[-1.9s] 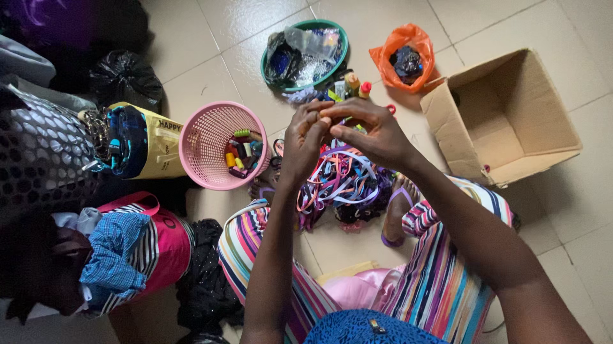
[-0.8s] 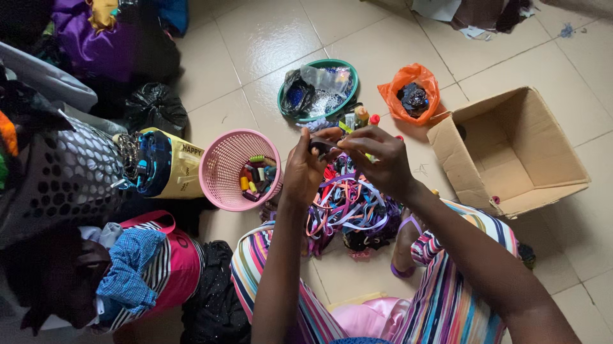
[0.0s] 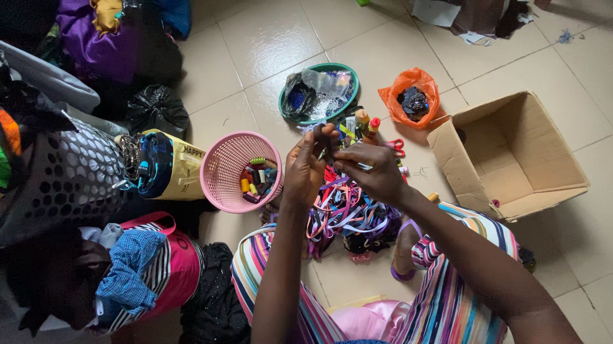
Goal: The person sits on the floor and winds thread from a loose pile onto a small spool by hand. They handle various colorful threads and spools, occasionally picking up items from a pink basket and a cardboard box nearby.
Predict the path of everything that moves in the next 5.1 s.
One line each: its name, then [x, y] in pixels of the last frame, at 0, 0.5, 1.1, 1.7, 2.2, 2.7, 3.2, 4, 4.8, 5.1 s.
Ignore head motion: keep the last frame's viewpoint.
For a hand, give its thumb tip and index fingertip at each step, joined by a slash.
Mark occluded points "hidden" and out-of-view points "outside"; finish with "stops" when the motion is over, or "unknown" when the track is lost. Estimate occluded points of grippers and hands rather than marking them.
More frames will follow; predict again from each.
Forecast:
dark brown ribbon roll: [322, 140] [329, 133] [353, 135] [335, 153] [334, 151] [323, 151] [318, 150] [323, 140] [331, 134] [345, 136]
left hand: [307, 136]/[325, 128] [327, 142]/[333, 132] [345, 153]/[343, 150] [328, 146]/[337, 142] [327, 142]/[342, 142] [304, 134]/[331, 139] [299, 135]/[328, 138] [307, 137]/[321, 126] [335, 148]/[334, 137] [345, 150]/[341, 148]
right hand: [336, 167]/[335, 154] [352, 149]/[342, 145] [391, 116]/[370, 109] [346, 157]/[336, 139] [340, 159]/[334, 146] [340, 158]/[334, 136] [340, 158]/[335, 148] [335, 162]/[331, 156] [357, 139]/[345, 138] [382, 111]/[359, 108]

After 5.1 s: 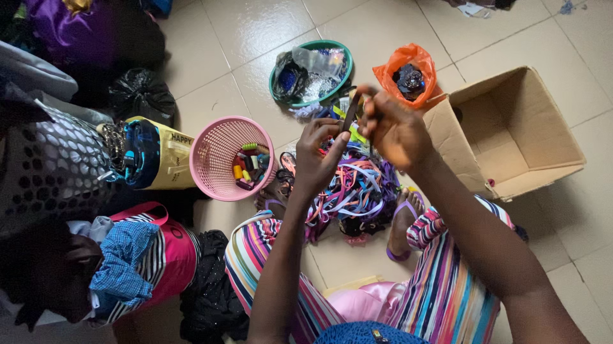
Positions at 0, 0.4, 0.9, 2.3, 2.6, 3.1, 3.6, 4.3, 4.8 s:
dark brown ribbon roll: [347, 119] [340, 126] [335, 131] [323, 134] [321, 131] [322, 122] [331, 114] [351, 121] [343, 128]
left hand: [346, 135]/[342, 132] [339, 131]/[338, 145] [328, 126]/[342, 123] [308, 122]/[334, 121] [301, 117]/[324, 128] [301, 117]/[325, 113] [330, 125]/[336, 112] [351, 136]/[346, 132] [339, 133]/[342, 145]
right hand: [386, 93]/[361, 89] [361, 114]/[347, 104] [342, 140]/[334, 127] [343, 139]/[341, 129] [342, 140]/[339, 129] [337, 148]/[334, 138] [357, 130]/[346, 128] [383, 100]/[366, 100] [353, 133]/[343, 113]

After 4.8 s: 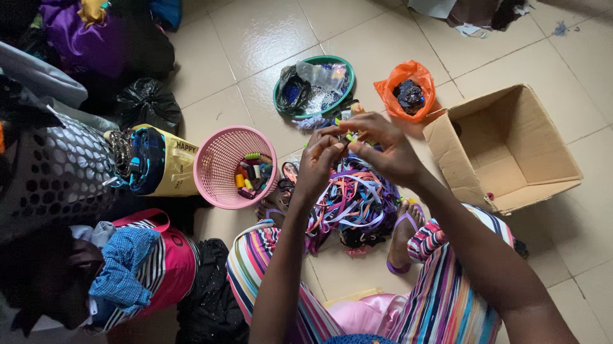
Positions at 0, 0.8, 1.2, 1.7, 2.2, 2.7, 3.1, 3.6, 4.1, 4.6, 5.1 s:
dark brown ribbon roll: [343, 140] [337, 148] [326, 146] [321, 143] [327, 133] [332, 126] [338, 130] [346, 135] [350, 135] [352, 136] [344, 142]
left hand: [338, 145]/[342, 156] [325, 133]/[347, 128] [308, 132]/[336, 130] [300, 129]/[324, 137] [313, 132]/[329, 123] [330, 137]/[336, 122] [339, 143]/[339, 130] [349, 146]/[347, 136] [352, 148]/[349, 138] [356, 153]/[356, 141] [353, 157]/[350, 146]
right hand: [352, 145]/[343, 126] [346, 153]/[340, 139] [347, 150]/[345, 134] [344, 154]/[339, 140] [339, 157]/[339, 146] [348, 148]/[340, 148] [358, 137]/[352, 145] [372, 124]/[357, 135] [362, 136]/[354, 128] [367, 131]/[359, 129] [354, 144]/[351, 139]

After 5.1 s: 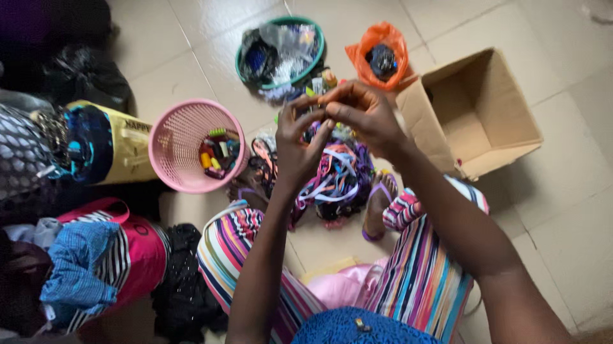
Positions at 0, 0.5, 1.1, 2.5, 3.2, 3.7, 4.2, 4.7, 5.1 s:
dark brown ribbon roll: [321, 107] [329, 106] [321, 108] [321, 120] stops
right hand: [332, 109]/[328, 103] [359, 79]/[350, 78] [398, 143]/[400, 140] [388, 140]/[386, 129] [395, 142]/[393, 136] [387, 136]/[389, 136] [392, 142]/[397, 138] [394, 138]/[394, 136] [394, 146]/[393, 140]

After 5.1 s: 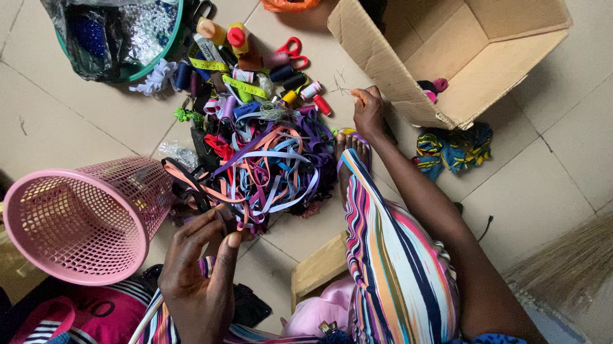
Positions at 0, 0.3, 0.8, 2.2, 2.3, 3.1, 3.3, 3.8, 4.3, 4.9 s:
dark brown ribbon roll: [226, 220] [224, 220] [226, 218] [217, 219] [217, 221] [213, 218] [213, 216] [216, 220] [219, 208] [215, 225]
open cardboard box: [449, 46] [449, 46] [449, 46] [476, 26] [478, 27] [468, 23] [454, 19] stops
left hand: [234, 235]/[224, 221] [233, 234]/[224, 219] [232, 235]/[221, 218] [223, 234]/[214, 217] [223, 235]/[214, 219] [220, 233]/[209, 218] [221, 234]/[209, 219] [226, 233]/[214, 223] [227, 225]/[214, 212] [217, 235]/[219, 212]
right hand: [357, 100]/[353, 92] [355, 102]/[355, 99] [340, 89]/[344, 86] [375, 62]/[370, 39] [369, 71]/[368, 42] [399, 38]/[410, 10] [384, 39]/[392, 10] [330, 84]/[330, 82] [335, 75]/[335, 70] [212, 227]/[219, 225]

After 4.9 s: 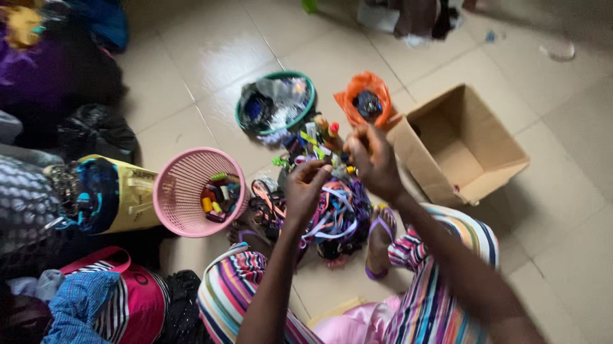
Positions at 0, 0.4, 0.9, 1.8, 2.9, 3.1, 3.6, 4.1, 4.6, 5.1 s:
dark brown ribbon roll: [326, 167] [335, 173] [337, 166] [322, 161] [326, 160] [328, 159] [336, 160] [344, 162] [471, 166] hidden
small metal pin: hidden [340, 169] [340, 165] [328, 165] [331, 160] hidden hidden hidden hidden hidden
left hand: [329, 168]/[328, 164] [335, 177]/[332, 171] [338, 174]/[334, 167] [327, 172]/[320, 161] [330, 174]/[326, 162] [330, 174]/[326, 163] [329, 171]/[324, 156] [330, 161]/[334, 148] [335, 159]/[341, 160] [357, 158]/[360, 161]
right hand: [354, 140]/[354, 144] [348, 161]/[347, 162] [347, 160]/[348, 159] [332, 171]/[338, 165] [336, 165]/[336, 159] [345, 159]/[339, 154] [343, 165]/[343, 148] [350, 168]/[347, 151] [468, 169]/[472, 166] [459, 189]/[458, 181]

